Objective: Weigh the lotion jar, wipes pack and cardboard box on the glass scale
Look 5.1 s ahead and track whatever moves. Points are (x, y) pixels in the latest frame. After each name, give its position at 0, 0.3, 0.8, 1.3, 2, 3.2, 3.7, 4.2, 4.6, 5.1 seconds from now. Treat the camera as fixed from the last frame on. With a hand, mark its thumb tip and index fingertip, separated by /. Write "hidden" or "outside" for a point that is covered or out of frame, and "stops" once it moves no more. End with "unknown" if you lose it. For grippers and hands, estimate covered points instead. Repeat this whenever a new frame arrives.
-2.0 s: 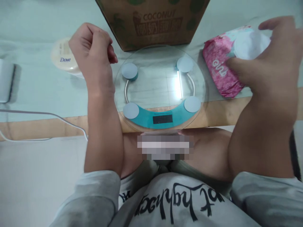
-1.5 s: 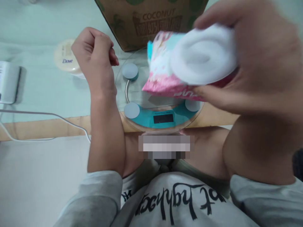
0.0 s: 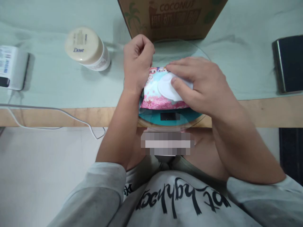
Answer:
pink wet wipes pack: (166, 88) (169, 86) (169, 87) (175, 86) (175, 86) hidden (253, 65) stops
Dove lotion jar: (88, 49) (88, 49) (88, 49) (88, 49) (88, 49) (88, 49) (88, 49) (92, 44) (86, 26) (184, 69)
left hand: (148, 45)/(150, 55) (147, 45)/(150, 55) (146, 46)/(148, 55) (130, 43)/(129, 56) (142, 49)/(132, 66) (127, 40)/(125, 61) (85, 24)/outside (103, 52)/(85, 34) (103, 32)/(55, 0) (188, 103)/(191, 45)
right hand: (171, 79)/(161, 73) (170, 77)/(172, 66) (175, 72)/(176, 79) (241, 33)/(238, 61) (173, 105)/(163, 60) unknown

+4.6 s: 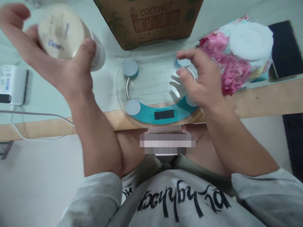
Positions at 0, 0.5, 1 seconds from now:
Dove lotion jar: (69, 38) (167, 68) (171, 76)
left hand: (88, 42)/(40, 18) (175, 100)/(170, 44) unknown
right hand: (177, 73)/(173, 62) (210, 46)/(194, 41) (207, 47)/(184, 49)

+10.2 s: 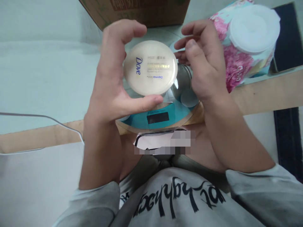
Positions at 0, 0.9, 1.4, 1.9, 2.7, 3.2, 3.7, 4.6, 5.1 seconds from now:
pink wet wipes pack: (245, 44) (245, 44) (245, 44) (245, 44) (245, 44) (227, 53) hidden (157, 88) (157, 88)
Dove lotion jar: (151, 69) (148, 69) (40, 67) (40, 69) stops
left hand: (149, 124)/(149, 30) (161, 103)/(152, 36) (54, 65)/outside (113, 65)/(103, 87) (145, 78)/(121, 90) (145, 71)/(122, 87) (63, 19)/(86, 64) (124, 52)/(101, 78) (121, 57)/(101, 78)
right hand: (185, 42)/(181, 33) (177, 62)/(161, 45) (176, 62)/(163, 45) (157, 74)/(154, 75) (213, 72)/(255, 25) unknown

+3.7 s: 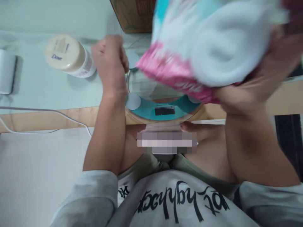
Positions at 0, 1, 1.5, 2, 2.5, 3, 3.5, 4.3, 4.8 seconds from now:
pink wet wipes pack: (208, 47) (166, 83) (166, 83) (166, 83) (166, 82) (185, 72) (256, 48) stops
Dove lotion jar: (70, 56) (70, 56) (70, 56) (70, 56) (70, 56) (70, 56) (70, 56) (67, 55) (140, 49)
left hand: (104, 12)/(109, 55) (143, 47)/(120, 68) (140, 51)/(119, 67) (139, 54)/(123, 68) (134, 58)/(123, 68) (128, 47)/(122, 68) (130, 47)/(126, 70) (84, 62)/(45, 38) (157, 86)/(126, 4)
right hand: (200, 77)/(228, 16) (199, 59)/(187, 70) (197, 58)/(189, 73) (194, 66)/(175, 65) (172, 106)/(180, 55) (190, 89)/(209, 45) (234, 64)/outside (174, 97)/(170, 82) (186, 84)/(182, 71)

